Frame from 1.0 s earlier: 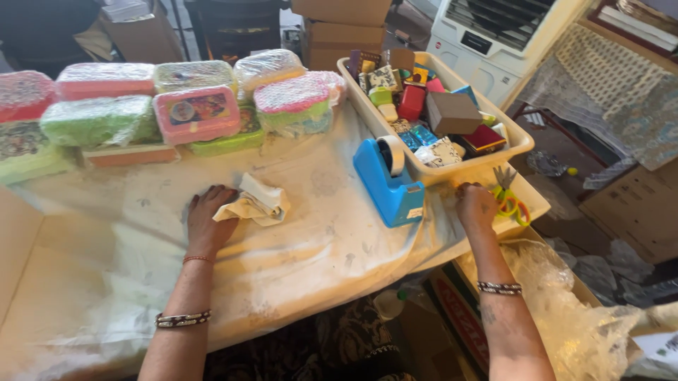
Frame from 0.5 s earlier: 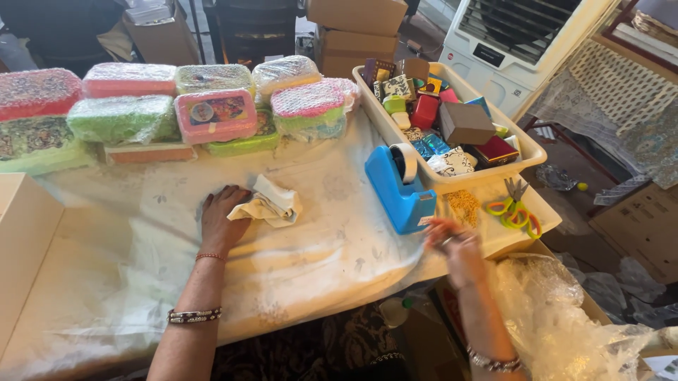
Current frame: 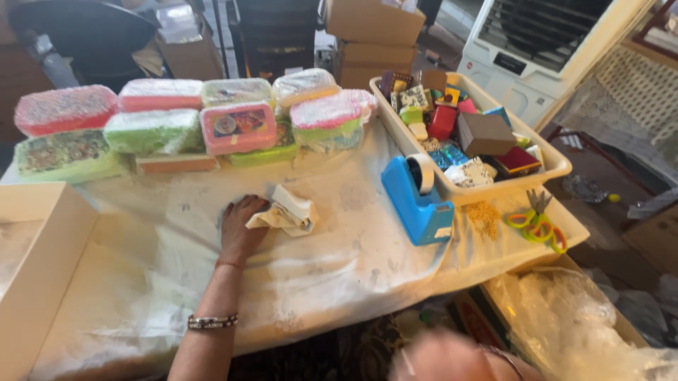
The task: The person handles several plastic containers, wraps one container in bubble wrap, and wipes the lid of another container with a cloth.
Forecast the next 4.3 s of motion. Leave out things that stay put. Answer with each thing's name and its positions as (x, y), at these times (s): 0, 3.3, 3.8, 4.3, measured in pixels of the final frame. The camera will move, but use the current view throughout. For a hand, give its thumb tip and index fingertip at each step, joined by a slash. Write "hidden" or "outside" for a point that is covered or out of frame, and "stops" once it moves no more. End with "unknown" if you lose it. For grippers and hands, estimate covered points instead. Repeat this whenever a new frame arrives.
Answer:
right hand: (364, 303)/(345, 301) (284, 223)/(282, 209) stops

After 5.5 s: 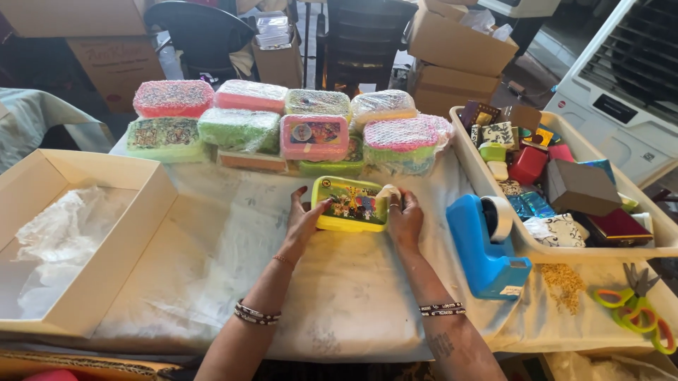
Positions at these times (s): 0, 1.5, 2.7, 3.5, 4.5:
yellow lunch box with cartoon lid: (351, 204) (378, 204) (363, 214) (363, 214) (325, 195)
small white cloth: (389, 194) (326, 224) (394, 185) (395, 183) (370, 207)
left hand: (330, 201)/(306, 188) (331, 212)/(338, 203) (357, 234)/(346, 194) (353, 233)/(342, 194) (307, 192)/(301, 184)
right hand: (392, 196)/(394, 190) (330, 225)/(322, 208) (394, 187)/(391, 175) (394, 187)/(390, 178) (379, 193)/(363, 188)

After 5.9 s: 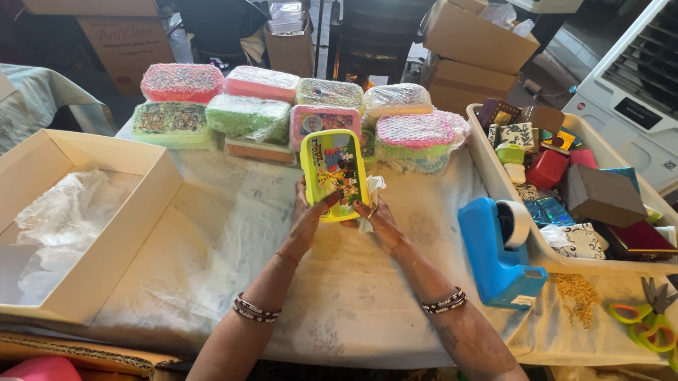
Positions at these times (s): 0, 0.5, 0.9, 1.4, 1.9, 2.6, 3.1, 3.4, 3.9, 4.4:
yellow lunch box with cartoon lid: (335, 175) (366, 208) (385, 204) (364, 209) (351, 202) (358, 204) (366, 215) (343, 189) (366, 188) (370, 201)
small white cloth: (372, 199) (404, 175) (341, 216) (411, 182) (404, 186) (408, 185) (399, 178) (387, 204) (406, 198) (413, 191)
left hand: (335, 194)/(315, 173) (350, 210)/(332, 175) (347, 230)/(351, 202) (354, 222)/(349, 185) (329, 194)/(333, 190) (333, 195)/(337, 193) (339, 201)/(346, 200) (323, 187)/(327, 182) (343, 199)/(341, 190) (350, 207)/(341, 189)
right hand: (363, 198)/(354, 190) (393, 182)/(395, 173) (330, 231)/(325, 205) (404, 176)/(394, 178) (397, 177)/(380, 173) (399, 179)/(381, 177) (404, 177)/(383, 174) (395, 180)/(376, 180) (413, 176)/(397, 171) (410, 178)/(395, 175)

